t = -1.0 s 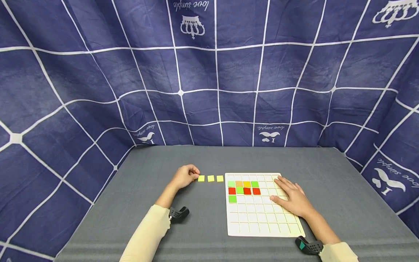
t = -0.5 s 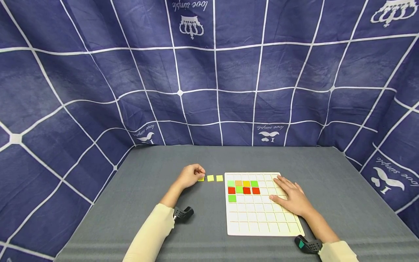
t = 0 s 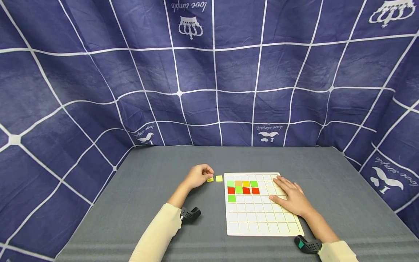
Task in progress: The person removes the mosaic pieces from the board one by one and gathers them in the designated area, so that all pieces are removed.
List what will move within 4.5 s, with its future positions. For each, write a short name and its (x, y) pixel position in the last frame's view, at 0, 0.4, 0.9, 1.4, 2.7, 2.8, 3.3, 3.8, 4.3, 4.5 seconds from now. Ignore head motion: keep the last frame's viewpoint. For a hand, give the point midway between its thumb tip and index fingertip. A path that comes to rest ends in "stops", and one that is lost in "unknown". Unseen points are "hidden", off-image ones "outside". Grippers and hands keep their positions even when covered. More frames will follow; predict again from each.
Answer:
pale green square tile: (230, 183) (230, 183) (230, 183) (230, 183) (231, 183) (231, 183) (228, 183) (224, 182) (221, 183) (219, 185)
left hand: (210, 176) (214, 178) (222, 177) (229, 183) (230, 184) (230, 184) (227, 181) (222, 181) (219, 183) (218, 184)

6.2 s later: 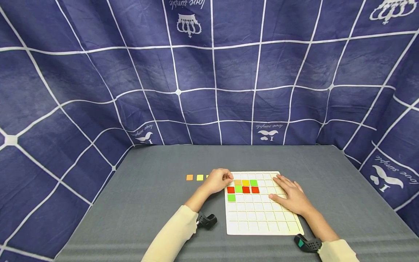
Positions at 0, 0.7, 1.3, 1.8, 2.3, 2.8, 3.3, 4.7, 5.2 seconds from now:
peach square tile: (238, 183) (238, 183) (239, 183) (239, 182) (239, 182) (237, 181) (233, 182) (213, 182) (211, 186)
left hand: (230, 182) (236, 184) (238, 184) (237, 184) (237, 185) (235, 183) (231, 183) (209, 184) (207, 187)

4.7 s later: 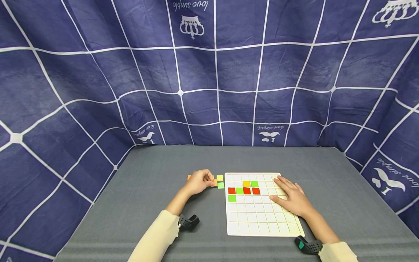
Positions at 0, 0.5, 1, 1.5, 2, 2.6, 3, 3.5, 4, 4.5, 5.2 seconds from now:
left hand: (211, 185) (208, 188) (209, 187) (213, 185) (227, 185) (240, 187) (242, 187) (243, 186) (243, 186) (243, 184) (241, 183)

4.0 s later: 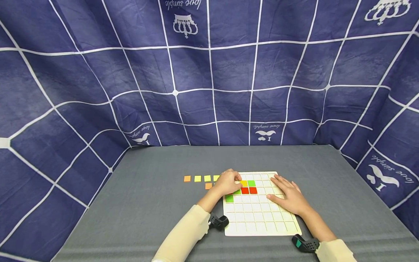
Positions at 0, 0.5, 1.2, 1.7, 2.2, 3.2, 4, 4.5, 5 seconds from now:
golden yellow square tile: (244, 183) (244, 183) (241, 182) (237, 182) (230, 182) (217, 182) (207, 182) (201, 182) (199, 185)
left hand: (240, 186) (240, 184) (237, 182) (233, 182) (226, 183) (212, 182) (202, 183) (196, 184) (193, 186)

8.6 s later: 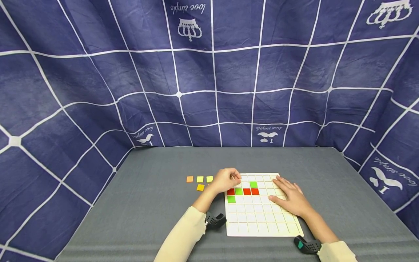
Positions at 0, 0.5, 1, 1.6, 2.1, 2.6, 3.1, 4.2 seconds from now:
bright green square tile: (253, 185) (253, 185) (253, 185) (254, 184) (253, 184) (254, 184) (254, 183) (238, 180)
left hand: (239, 183) (243, 183) (252, 185) (252, 186) (252, 186) (252, 185) (252, 186) (235, 180)

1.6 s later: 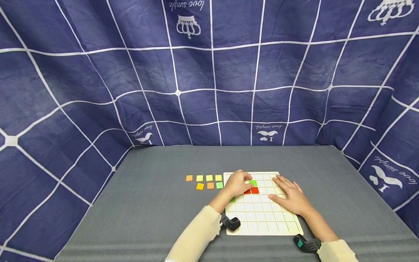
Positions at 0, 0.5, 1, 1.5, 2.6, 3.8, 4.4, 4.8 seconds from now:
bright green square tile: (253, 183) (253, 183) (253, 183) (253, 182) (238, 179) (222, 180) (215, 179) (210, 179)
left hand: (252, 185) (252, 185) (252, 184) (251, 185) (235, 179) (218, 180) (211, 179) (206, 179)

